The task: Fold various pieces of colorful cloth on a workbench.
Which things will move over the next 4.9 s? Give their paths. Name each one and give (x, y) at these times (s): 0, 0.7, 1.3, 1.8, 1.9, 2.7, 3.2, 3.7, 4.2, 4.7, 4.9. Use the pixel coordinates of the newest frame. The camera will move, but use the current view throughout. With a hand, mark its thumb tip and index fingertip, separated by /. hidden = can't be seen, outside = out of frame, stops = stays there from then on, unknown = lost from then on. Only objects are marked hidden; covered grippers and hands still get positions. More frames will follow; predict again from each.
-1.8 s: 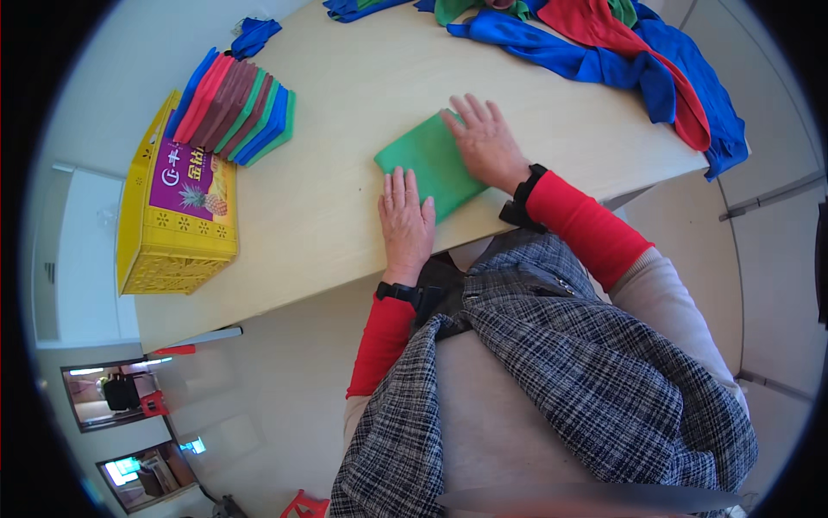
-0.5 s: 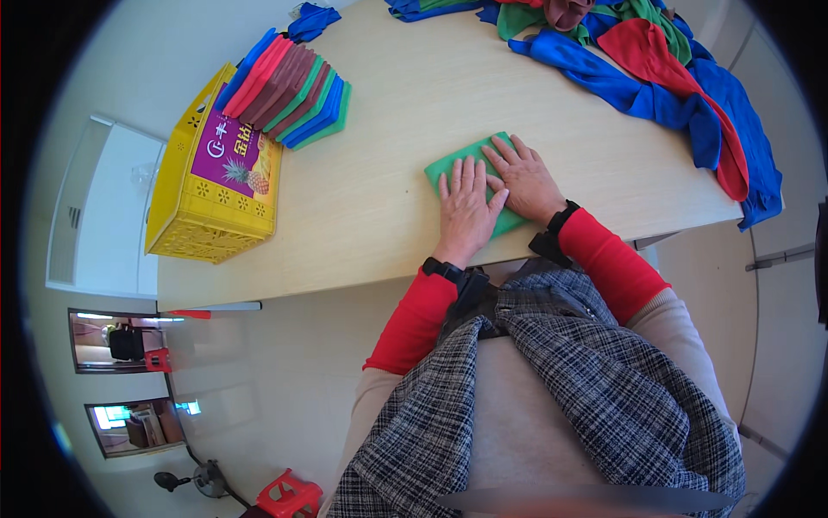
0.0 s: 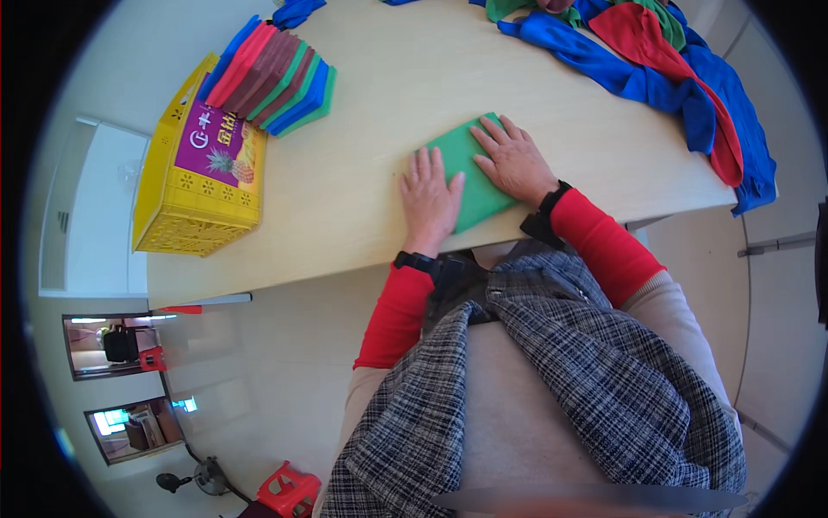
right hand: (479, 156)/(478, 127) (482, 159)/(483, 130) (438, 203)/(437, 163) (497, 165)/(501, 131) (508, 160)/(512, 127) (468, 161)/(471, 130) (490, 155)/(493, 124) (464, 187)/(464, 150) (494, 168)/(490, 137) unknown

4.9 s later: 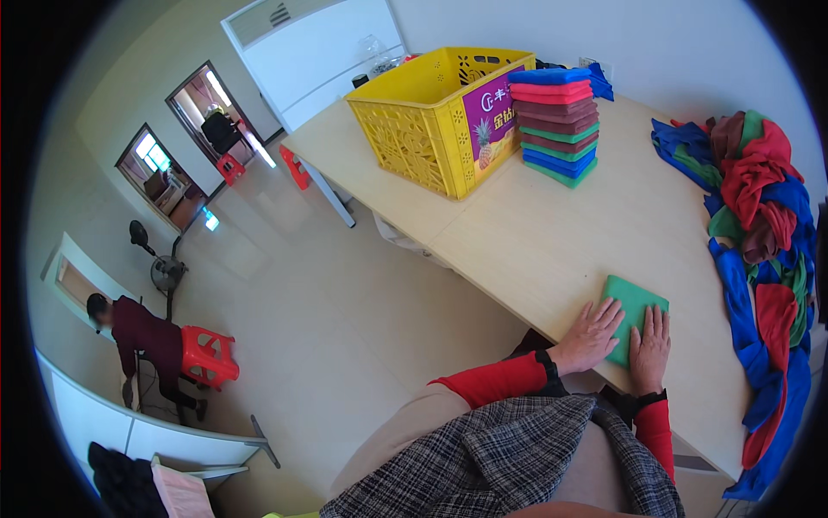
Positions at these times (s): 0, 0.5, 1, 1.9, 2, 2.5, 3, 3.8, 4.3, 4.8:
left hand: (615, 342)/(620, 312) (609, 316)/(620, 307) (572, 478)/(553, 516) outside outside outside outside (479, 195)/(509, 221) (559, 508)/(543, 482) outside

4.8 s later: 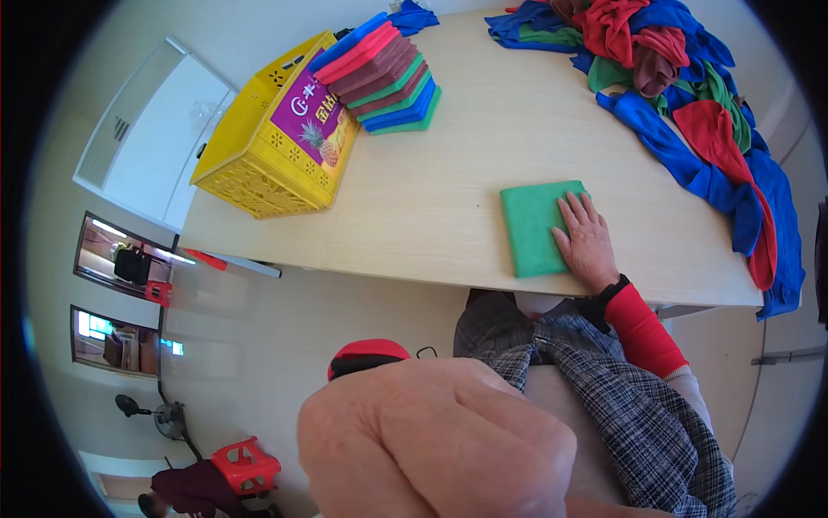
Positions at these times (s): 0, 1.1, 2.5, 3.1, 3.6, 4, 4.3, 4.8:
folded green cloth: (543, 228) (543, 228) (543, 228) (543, 228) (543, 228) (462, 274) (449, 268) (330, 23)
left hand: outside (628, 465)/(679, 445) (549, 266)/(559, 239) (563, 241)/(550, 208) (525, 257)/(506, 230) (456, 288)/(467, 290) (427, 274)/(433, 263) (308, 19)/(317, 21)
right hand: (559, 231)/(566, 202) (556, 230)/(564, 201) (547, 181)/(522, 189) (562, 221)/(562, 195) (556, 224)/(556, 195) (478, 269)/(470, 235) (528, 257)/(523, 223) (604, 270)/(607, 238)

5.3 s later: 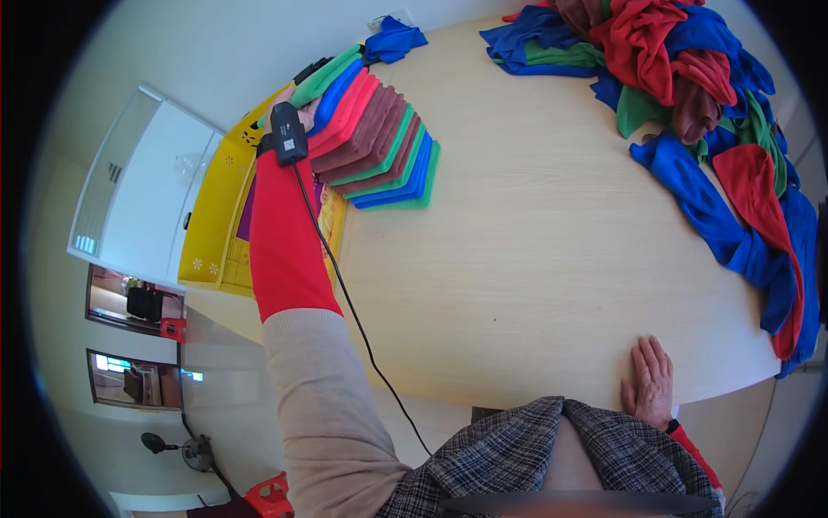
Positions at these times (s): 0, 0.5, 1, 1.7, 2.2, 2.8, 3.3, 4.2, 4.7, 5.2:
folded green cloth: (320, 78) (325, 83) (312, 94) stops
blue cloth: (722, 233) (722, 233) (722, 233) (722, 233) (719, 224) (667, 271) (606, 282) (573, 304) (532, 318) (491, 317)
left hand: (294, 88)/(300, 80) (296, 96)/(310, 103) (292, 96)/(290, 114) (346, 138)/(338, 121) (482, 313)/(482, 307) (595, 328)/(609, 316) (487, 334)/(507, 318) (380, 395)/(386, 385) (315, 378)/(318, 364) (278, 351)/(278, 335)
right hand: (627, 383)/(637, 347) (633, 379)/(641, 345) (633, 379)/(641, 346) (681, 331)/(682, 324) (772, 280)/(777, 272) (629, 391)/(624, 376) (612, 394)/(608, 384) (573, 365)/(565, 359) (573, 354)/(570, 354) (653, 292)/(651, 294)

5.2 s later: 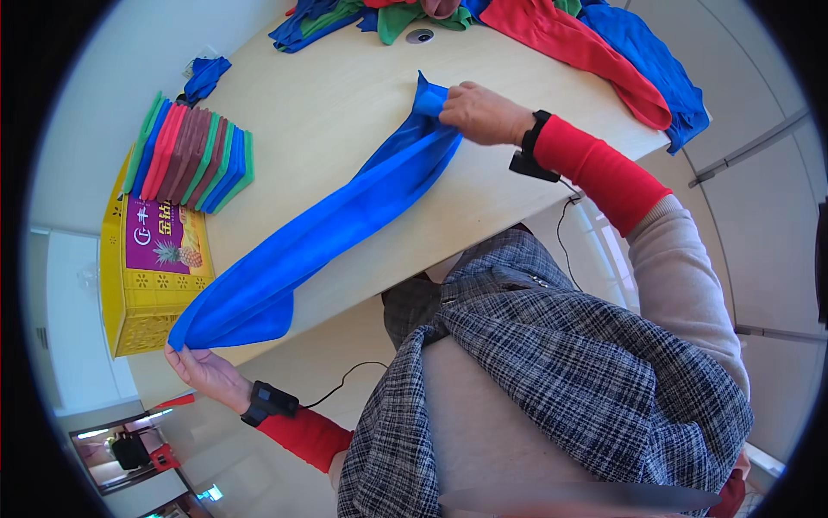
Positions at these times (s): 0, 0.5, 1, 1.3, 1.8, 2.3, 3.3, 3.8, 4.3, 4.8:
blue cloth: (330, 227) (330, 210) (335, 182) (347, 194) (358, 179) (360, 194) (317, 152) (328, 153) (347, 199) (345, 261)
left hand: (174, 344)/(170, 331) (156, 337)/(155, 322) (131, 347)/(133, 337) (133, 342)/(135, 330) (126, 279)/(131, 275) (165, 307)/(170, 305) (137, 298)/(139, 293) (189, 324)/(189, 317) (225, 343)/(225, 336) (266, 229)/(271, 220)
right hand: (459, 124)/(457, 126) (491, 71)/(491, 66) outside outside (583, 0)/(578, 1) (446, 80)/(451, 80) outside (547, 44)/(535, 40) (540, 115)/(528, 115) (319, 203)/(292, 200)

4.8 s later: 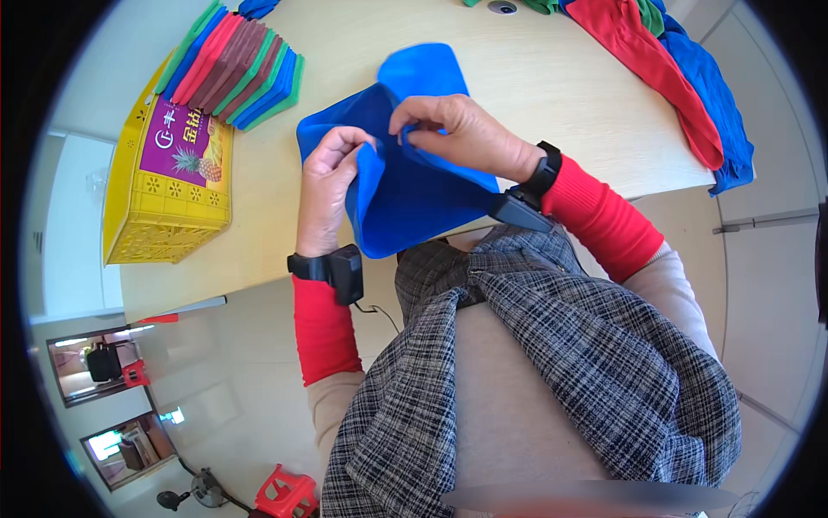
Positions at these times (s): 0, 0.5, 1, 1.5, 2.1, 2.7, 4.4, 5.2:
blue cloth: (414, 181) (405, 191) (404, 194) (393, 171) (378, 152) (378, 154) (414, 128) (410, 141)
left hand: (364, 147)/(368, 142) (373, 137)/(374, 130) (375, 140)/(375, 132) (434, 234)/(425, 217) (246, 245)/(234, 246) (189, 239)/(177, 238) (370, 215)/(362, 203) (345, 213)/(342, 213)
right hand: (413, 140)/(396, 132) (389, 150)/(366, 134) (388, 157)/(370, 144) (385, 111)/(375, 99) outside outside (414, 202)/(404, 194) (514, 150)/(502, 140)

